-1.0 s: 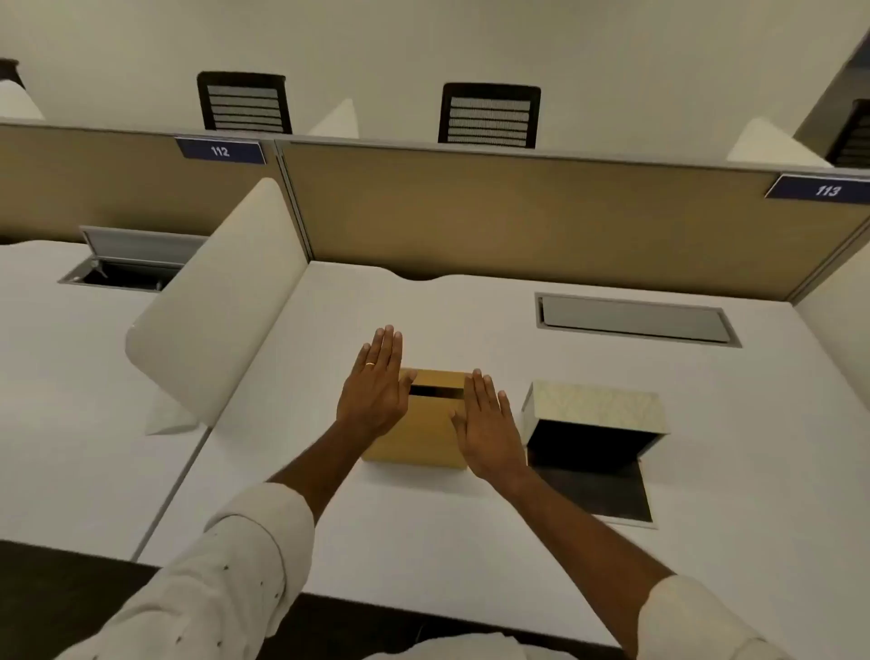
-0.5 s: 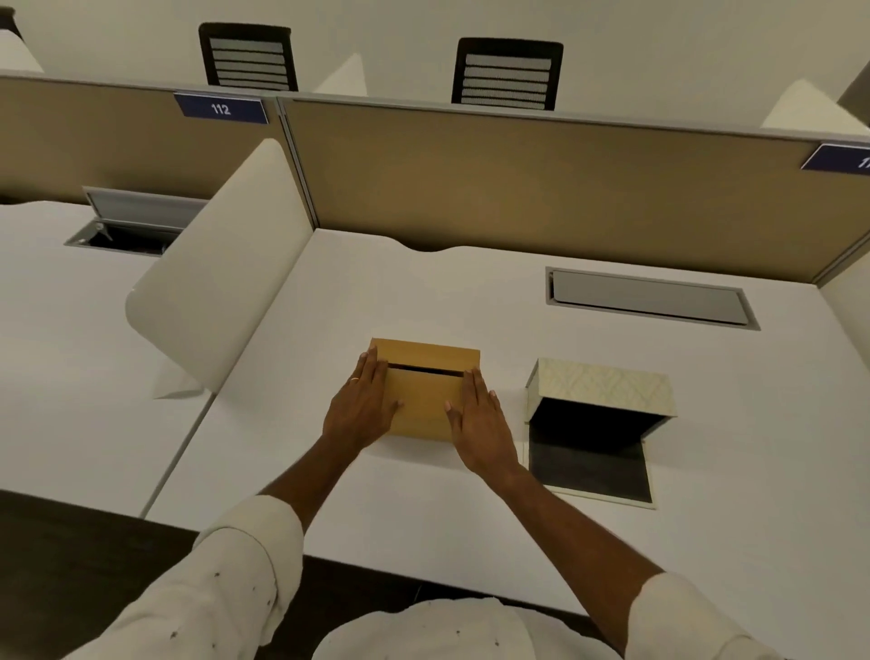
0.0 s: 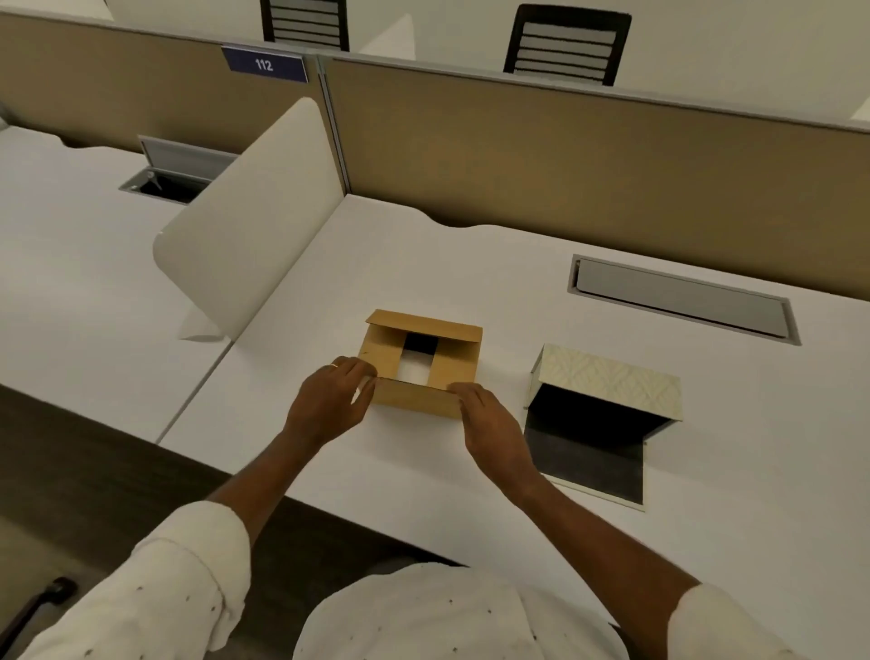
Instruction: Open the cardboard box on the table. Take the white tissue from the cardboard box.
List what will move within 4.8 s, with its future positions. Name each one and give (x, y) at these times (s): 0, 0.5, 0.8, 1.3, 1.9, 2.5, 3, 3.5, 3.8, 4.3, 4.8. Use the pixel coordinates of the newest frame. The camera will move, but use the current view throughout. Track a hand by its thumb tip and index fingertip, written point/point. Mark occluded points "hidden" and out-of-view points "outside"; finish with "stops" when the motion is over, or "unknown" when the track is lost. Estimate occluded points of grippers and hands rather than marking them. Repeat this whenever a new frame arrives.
brown cardboard box: (421, 365) (413, 374) (414, 366) (411, 356) (416, 354) (418, 348) (418, 355) stops
stack of white tissues: (415, 370) (415, 370) (415, 370) (415, 370) (415, 370) (415, 370) (423, 376) (418, 390) (416, 387) (411, 369) (400, 334)
left hand: (372, 384)/(369, 379) (367, 419)/(370, 409) (402, 375)/(413, 363) (392, 351)/(386, 333) (372, 385)/(409, 302) (394, 362)/(413, 310) (412, 387)/(416, 365) (408, 397)/(412, 378) (408, 394)/(417, 374) (389, 382)/(425, 338) (369, 357)/(390, 301)
right hand: (466, 409)/(454, 388) (456, 432)/(443, 409) (425, 379)/(423, 371) (439, 350)/(457, 349) (440, 391)/(463, 314) (429, 325)/(429, 321) (427, 377)/(443, 367) (422, 392)/(433, 388) (423, 390)/(430, 380) (415, 387)/(421, 345) (416, 367)/(430, 318)

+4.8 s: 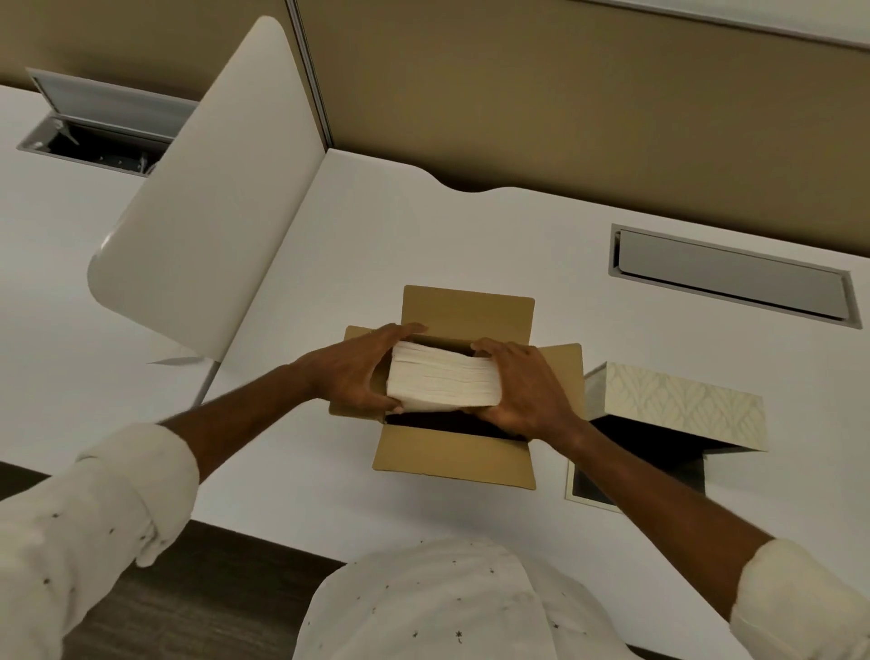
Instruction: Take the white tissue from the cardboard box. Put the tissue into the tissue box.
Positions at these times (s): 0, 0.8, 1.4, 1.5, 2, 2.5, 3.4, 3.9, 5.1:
stack of white tissues: (443, 377) (478, 392) (618, 517) (648, 532) (675, 496) (666, 475) (664, 473) (666, 475) (680, 485)
left hand: (406, 408)/(422, 326) (421, 363)/(425, 340) (571, 478)/(548, 442) (604, 492)/(572, 454) (633, 470)/(614, 464) (626, 452)/(600, 449) (607, 446)/(584, 437) (611, 451)/(585, 441) (682, 545)/(678, 485)
right hand: (463, 410)/(474, 345) (519, 378)/(514, 328) (700, 519)/(668, 505) (731, 535)/(695, 526) (736, 475)/(711, 481) (728, 458)/(715, 465) (727, 473)/(717, 469) (727, 470)/(715, 468) (701, 411)/(702, 379)

